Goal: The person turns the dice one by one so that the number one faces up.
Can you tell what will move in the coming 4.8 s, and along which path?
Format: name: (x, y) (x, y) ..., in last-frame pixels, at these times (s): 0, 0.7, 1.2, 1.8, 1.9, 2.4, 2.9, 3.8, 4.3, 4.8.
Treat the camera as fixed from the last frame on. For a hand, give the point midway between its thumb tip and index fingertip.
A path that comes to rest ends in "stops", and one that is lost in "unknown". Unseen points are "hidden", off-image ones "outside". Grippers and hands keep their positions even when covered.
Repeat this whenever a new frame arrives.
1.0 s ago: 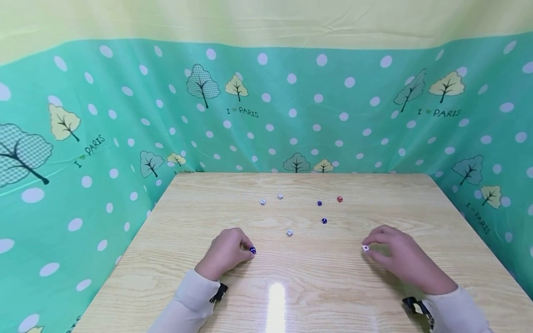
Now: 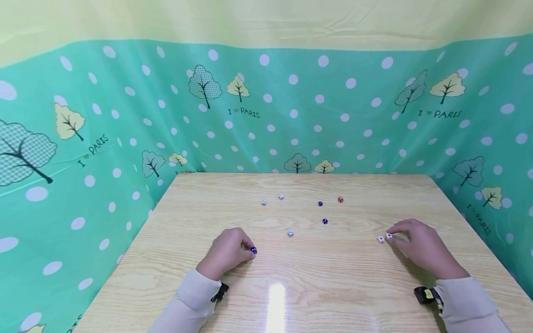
blue die: (325, 221) (325, 221) (325, 221) (325, 221) (325, 221) (325, 221) (325, 221) (325, 221) (327, 225) (331, 240)
right hand: (386, 239) (383, 243) (383, 244) (380, 240) (377, 239) (354, 229) (338, 227) (323, 224) (325, 230) (329, 247)

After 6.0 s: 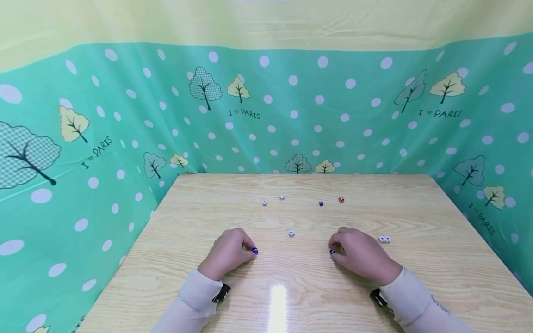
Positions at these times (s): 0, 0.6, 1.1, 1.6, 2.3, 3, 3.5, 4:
blue die: (332, 252) (331, 252) (330, 250) (330, 250) (331, 250) (330, 250) (332, 250) (351, 246)
right hand: (329, 255) (329, 256) (328, 254) (329, 253) (329, 254) (328, 254) (330, 254) (349, 251)

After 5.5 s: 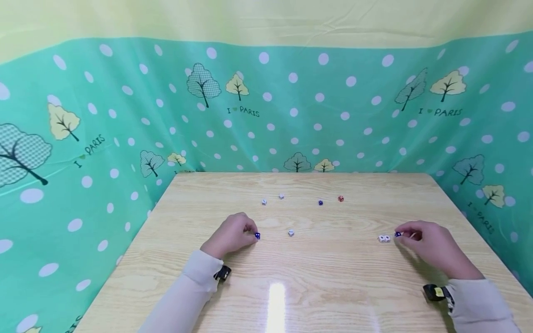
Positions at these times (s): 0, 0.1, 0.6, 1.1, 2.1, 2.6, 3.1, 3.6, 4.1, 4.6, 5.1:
right hand: (395, 239) (395, 240) (393, 243) (391, 244) (390, 244) (389, 244) (389, 243) (376, 238) (347, 231) (321, 230) (302, 233)

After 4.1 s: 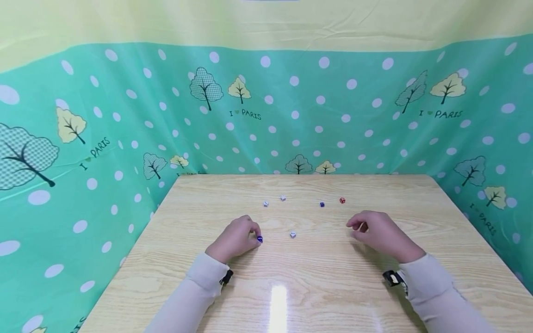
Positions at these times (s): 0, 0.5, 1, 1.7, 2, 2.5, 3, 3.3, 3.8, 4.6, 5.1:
white die: (293, 235) (293, 235) (293, 235) (293, 234) (293, 235) (294, 238) (294, 239) (297, 239) (311, 248) (333, 268) (325, 248)
right hand: (349, 232) (323, 232) (304, 234) (294, 238) (295, 239) (292, 241) (290, 243) (294, 241) (309, 253) (330, 273) (323, 254)

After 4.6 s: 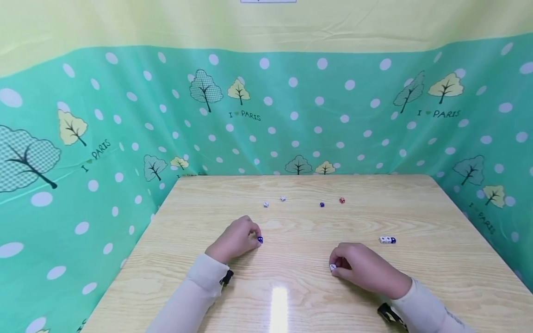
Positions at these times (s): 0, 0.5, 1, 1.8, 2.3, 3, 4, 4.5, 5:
white die: (333, 267) (324, 248) (324, 245) (321, 245) (323, 246) (324, 246) (323, 247) (325, 248) (327, 249)
right hand: (330, 273) (322, 254) (319, 249) (319, 249) (322, 250) (320, 249) (320, 251) (322, 252) (325, 253)

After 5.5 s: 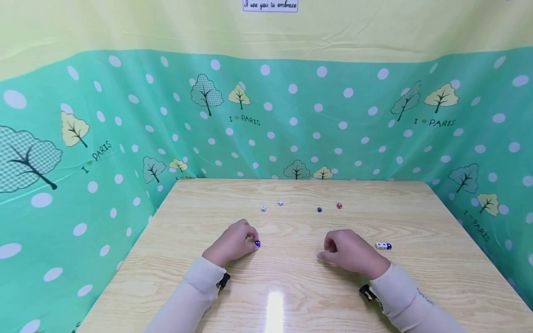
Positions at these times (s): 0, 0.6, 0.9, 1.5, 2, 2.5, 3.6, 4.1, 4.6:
white die: (325, 252) (325, 252) (326, 253) (325, 253) (324, 252) (326, 249) (328, 251) (328, 252) (335, 249)
right hand: (321, 257) (323, 257) (323, 258) (322, 258) (322, 255) (324, 254) (327, 256) (326, 255) (333, 253)

